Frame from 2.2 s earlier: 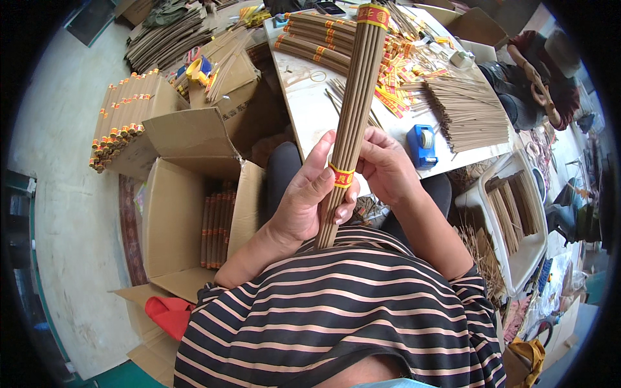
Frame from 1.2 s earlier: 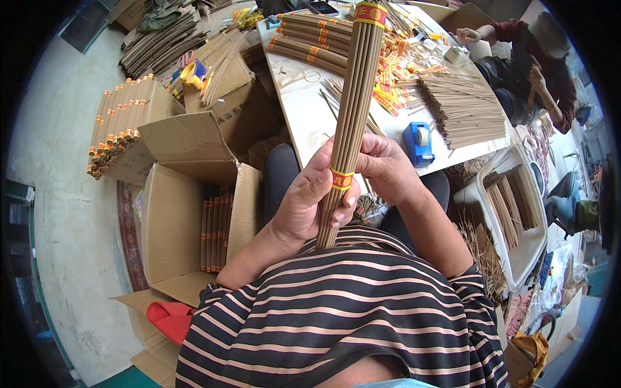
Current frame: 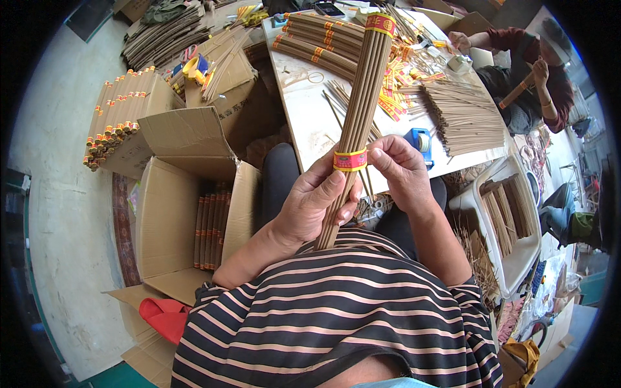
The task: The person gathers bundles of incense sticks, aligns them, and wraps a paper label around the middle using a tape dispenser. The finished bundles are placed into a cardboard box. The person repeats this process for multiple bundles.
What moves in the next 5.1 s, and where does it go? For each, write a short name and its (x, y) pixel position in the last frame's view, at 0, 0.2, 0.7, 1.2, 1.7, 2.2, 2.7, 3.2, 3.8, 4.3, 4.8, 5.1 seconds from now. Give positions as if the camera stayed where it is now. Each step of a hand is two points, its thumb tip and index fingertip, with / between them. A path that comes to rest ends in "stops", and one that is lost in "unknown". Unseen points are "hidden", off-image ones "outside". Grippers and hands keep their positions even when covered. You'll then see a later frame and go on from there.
banded bundle of incense sticks: (357, 132) (360, 132) (360, 136) (371, 156) (348, 149) (346, 157) (350, 155) (355, 152) (359, 149) (368, 162) (348, 137) (353, 142)
red and yellow paper label: (350, 160) (352, 160) (350, 153) (358, 180) (370, 177) (345, 174) (348, 176) (345, 176) (343, 178) (359, 177) (348, 161) (347, 157)
left hand: (337, 173)/(355, 143) (339, 173)/(357, 142) (340, 161)/(359, 134) (345, 182)/(365, 154) (330, 174)/(345, 155) (330, 171)/(348, 166) (326, 164)/(349, 179) (328, 164)/(351, 179) (327, 164)/(349, 170) (355, 179)/(349, 173) (333, 151)/(336, 156) (344, 162)/(334, 157)
right hand: (373, 156)/(367, 151) (394, 156)/(376, 122) (361, 166)/(359, 168) (364, 159)/(343, 178) (382, 185)/(377, 182) (360, 181)/(363, 184) (362, 181)/(365, 184) (358, 181)/(357, 179) (354, 180)/(356, 178) (357, 169)/(355, 160) (367, 161)/(370, 156) (356, 166)/(349, 157)

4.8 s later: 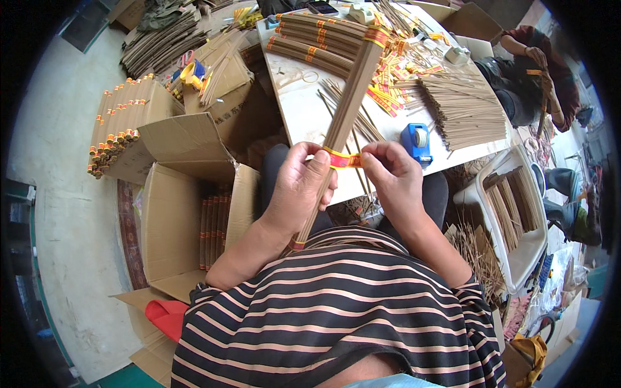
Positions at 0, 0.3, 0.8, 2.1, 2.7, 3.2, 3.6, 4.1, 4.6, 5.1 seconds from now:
banded bundle of incense sticks: (338, 136) (343, 141) (356, 152) (381, 162) (394, 176) (391, 177) (363, 145) stops
red and yellow paper label: (340, 160) (338, 157) (349, 166) (367, 177) (357, 199) (364, 202) (347, 162) stops
left hand: (323, 151)/(327, 156) (335, 162)/(326, 157) (347, 175)/(336, 166) (362, 182)/(338, 164) (375, 200)/(355, 167) (366, 194)/(377, 181) (346, 170)/(336, 145) (347, 171)/(337, 147) (348, 174)/(338, 151) (348, 177)/(344, 161)
right hand: (360, 159)/(363, 154) (347, 166)/(341, 157) (359, 168)/(334, 148) (371, 184)/(357, 161) (383, 207)/(374, 160) (380, 212)/(375, 156) (348, 178)/(361, 172) (353, 161)/(356, 174) (352, 165)/(360, 179) (353, 167)/(359, 179)

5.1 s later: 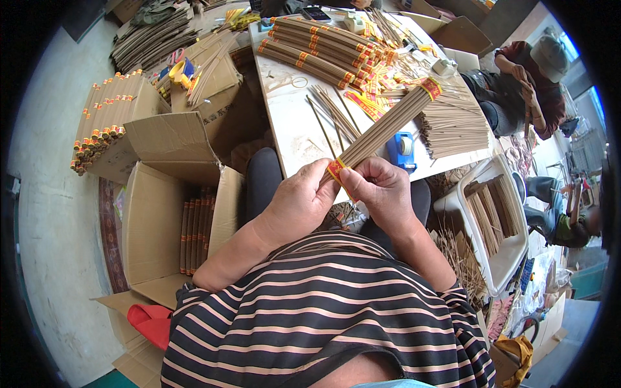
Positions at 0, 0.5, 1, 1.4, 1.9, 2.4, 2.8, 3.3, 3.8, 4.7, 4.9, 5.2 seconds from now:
banded bundle of incense sticks: (353, 155) (353, 157) (349, 157) (351, 154) (351, 151) (341, 147) (333, 143) (337, 138) (344, 142) (359, 146) (354, 138) (344, 131)
red and yellow paper label: (336, 170) (335, 172) (338, 170) (338, 171) (336, 175) (330, 176) (328, 177) (326, 180) (328, 192) (333, 197) (331, 189) (326, 179)
left hand: (337, 182)/(334, 166) (340, 183)/(346, 176) (332, 173)/(345, 186) (329, 169)/(336, 168) (330, 173)/(340, 172) (323, 168)/(338, 172) (318, 166)/(328, 165) (314, 169)/(329, 162) (312, 179)/(338, 169) (317, 169)/(354, 190) (318, 162)/(358, 184) (312, 156)/(355, 166)
right hand: (343, 173)/(348, 185) (341, 179)/(352, 184) (339, 184)/(355, 179) (340, 185)/(354, 178) (341, 191)/(355, 178) (340, 184)/(354, 164) (337, 192)/(341, 183) (338, 188)/(345, 186) (337, 195)/(344, 193) (336, 203)/(344, 185) (339, 189)/(342, 174) (340, 178)/(330, 165)

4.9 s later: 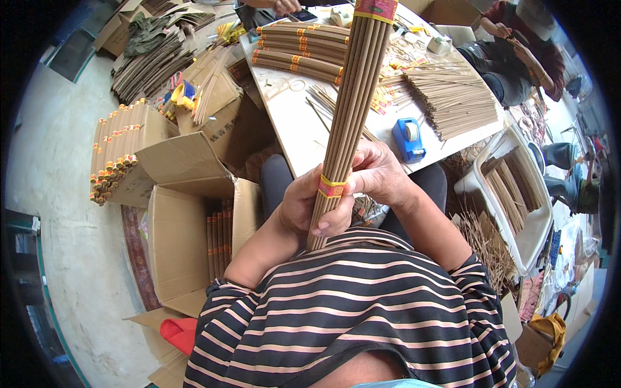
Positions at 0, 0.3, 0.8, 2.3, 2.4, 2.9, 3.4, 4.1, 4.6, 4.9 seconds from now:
banded bundle of incense sticks: (345, 134) (335, 129) (319, 125) (314, 110) (309, 117) (371, 118) (399, 104) (403, 113) stops
red and yellow paper label: (331, 187) (325, 178) (314, 168) (329, 134) (315, 125) (369, 123) (396, 107) (403, 112) stops
left hand: (314, 163)/(355, 179) (308, 158)/(350, 161) (299, 151)/(349, 131) (343, 140)/(341, 127) (329, 130)/(331, 126) (383, 126)/(376, 129) (409, 112)/(405, 115) (415, 117)/(410, 121) stops
right hand: (339, 187)/(341, 171) (339, 175)/(328, 164) (324, 163)/(316, 157) (334, 196)/(351, 176) (347, 197)/(351, 168) (428, 153)/(427, 153) (426, 154)/(425, 155) (420, 151)/(420, 154) (418, 161)/(417, 164) (417, 165)/(415, 167)

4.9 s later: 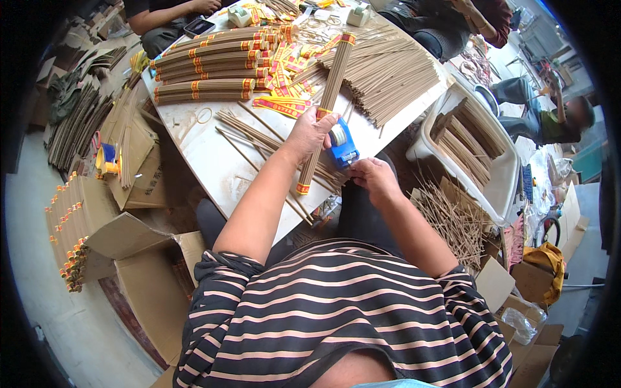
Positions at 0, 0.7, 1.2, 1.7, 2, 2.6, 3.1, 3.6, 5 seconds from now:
banded bundle of incense sticks: (324, 112) (315, 150) (316, 156) (319, 164) (318, 175) (307, 181) (289, 176) (292, 174) (198, 282)
red and yellow paper label: (324, 113) (309, 162) (313, 173) (313, 179) (312, 188) (304, 206) (289, 208) (293, 212) (200, 287)
left hand: (338, 115)/(333, 118) (330, 185)/(324, 163) (328, 189)/(324, 168) (330, 201)/(327, 176) (332, 217)/(331, 189) (279, 190)/(323, 199) (258, 184)/(312, 187) (261, 187)/(309, 158) (202, 286)/(198, 286)
right hand: (354, 164)/(353, 167) (333, 177)/(329, 178) (323, 183)/(323, 182) (323, 187)/(335, 183) (324, 196)/(338, 186) (312, 217)/(323, 181) (310, 198)/(310, 183) (300, 218)/(295, 211) (283, 146)/(291, 152)

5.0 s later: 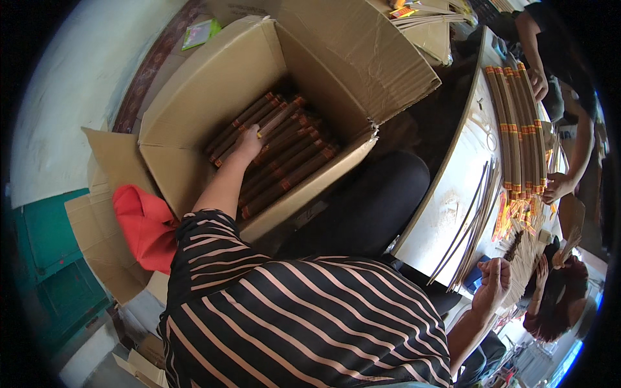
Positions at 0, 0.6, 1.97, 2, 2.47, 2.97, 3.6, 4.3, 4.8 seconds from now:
bunch of loose incense sticks: hidden hidden (498, 284) (498, 284) (497, 288) (497, 285) (498, 290) (547, 318) (546, 313)
left hand: (263, 137)/(257, 131) (267, 109)/(268, 110) (447, 234)/(448, 230) (447, 235)/(448, 230) unknown
right hand: (497, 261)/(491, 265) (503, 275)/(501, 274) (498, 283)/(501, 278) (498, 283)/(501, 278) (497, 285)/(500, 281) (496, 281)/(499, 278) (500, 282)/(501, 282) (542, 309)/(542, 307) (543, 305)/(548, 293)

